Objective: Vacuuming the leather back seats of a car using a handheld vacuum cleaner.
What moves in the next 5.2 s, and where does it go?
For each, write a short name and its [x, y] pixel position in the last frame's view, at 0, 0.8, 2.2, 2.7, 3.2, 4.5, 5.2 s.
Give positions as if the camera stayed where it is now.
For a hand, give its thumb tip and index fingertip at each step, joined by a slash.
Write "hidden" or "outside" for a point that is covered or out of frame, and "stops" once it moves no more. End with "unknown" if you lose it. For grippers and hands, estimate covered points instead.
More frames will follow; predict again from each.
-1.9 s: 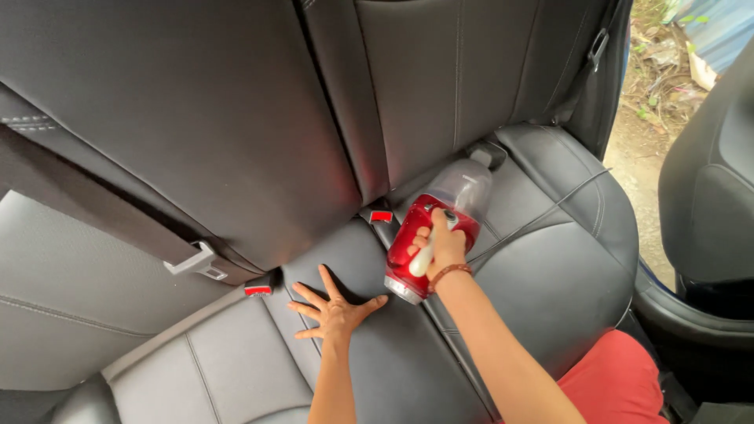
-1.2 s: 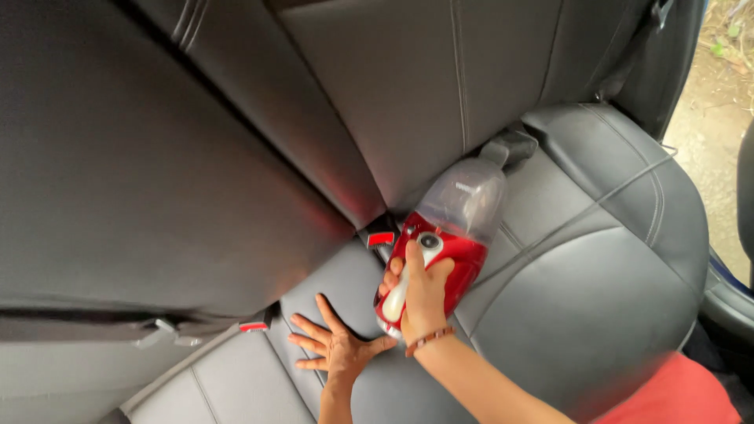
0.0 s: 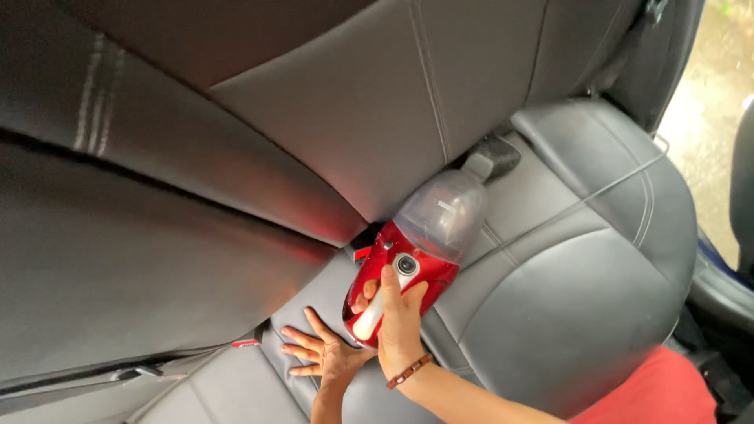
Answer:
red handheld vacuum cleaner: [424, 244] [416, 353] [410, 418] outside outside outside outside
left hand: [386, 341]/[300, 316] [386, 347]/[300, 311] [298, 321]/[300, 312] [208, 422]/[206, 419] outside outside outside
right hand: [386, 269]/[378, 276] [405, 392]/[415, 389] outside outside outside outside outside

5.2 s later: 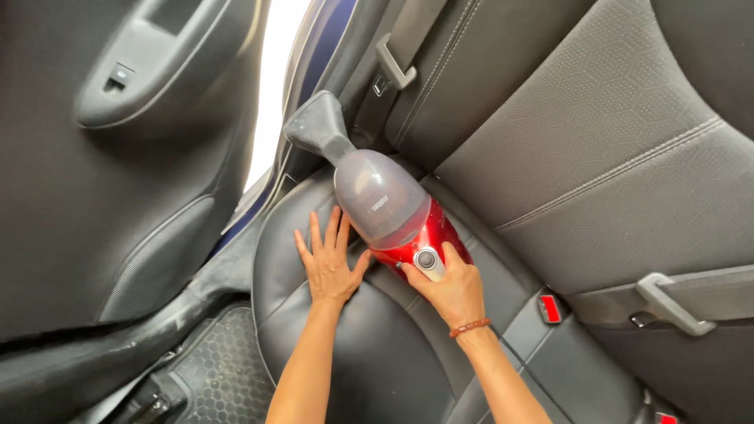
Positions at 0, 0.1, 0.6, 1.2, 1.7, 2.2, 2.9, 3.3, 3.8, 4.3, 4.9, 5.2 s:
red handheld vacuum cleaner: [395, 220] [398, 218] [393, 220] [393, 221] [395, 220] [396, 218] [448, 247] [540, 360] outside outside outside outside
left hand: [371, 252]/[348, 211] [375, 253]/[351, 211] [378, 255]/[355, 217] [378, 255]/[355, 218] [372, 249]/[356, 214] [366, 251]/[340, 202] [449, 243]/[385, 216] [586, 396]/[492, 308] outside outside outside outside
right hand: [406, 264]/[437, 264] [406, 265]/[437, 264] [401, 267]/[431, 262] [401, 269]/[430, 262] [404, 266]/[432, 263] [408, 268]/[440, 260] [458, 313]/[489, 324] outside outside outside outside outside

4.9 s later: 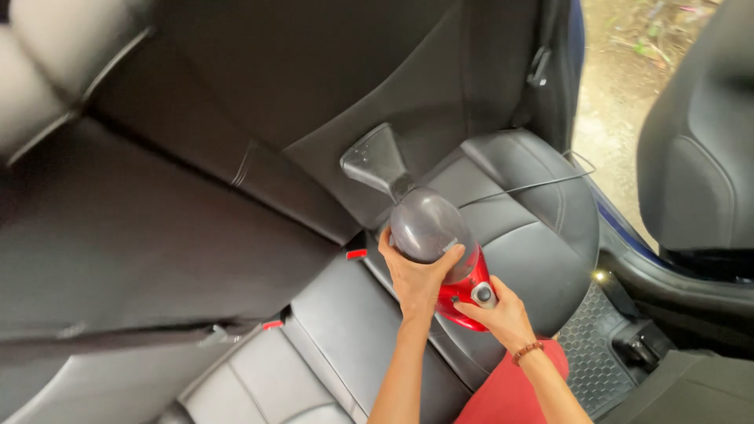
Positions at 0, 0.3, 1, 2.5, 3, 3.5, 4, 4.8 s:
red handheld vacuum cleaner: [438, 245] [492, 148] [506, 211] [519, 218] [539, 212] [533, 189] [536, 192] [485, 269]
left hand: [463, 247]/[393, 220] [528, 158]/[435, 109] [538, 204]/[468, 171] [526, 205]/[517, 144] [442, 75]/[475, 24] [437, 78]/[471, 24] [431, 83]/[463, 31] [389, 107]/[413, 62]
right hand: [459, 305]/[474, 291] [485, 227]/[499, 206] [505, 263]/[521, 267] [508, 249]/[522, 270] [521, 238]/[524, 257] [513, 208]/[511, 226] [517, 210]/[517, 227] [521, 209]/[513, 219]

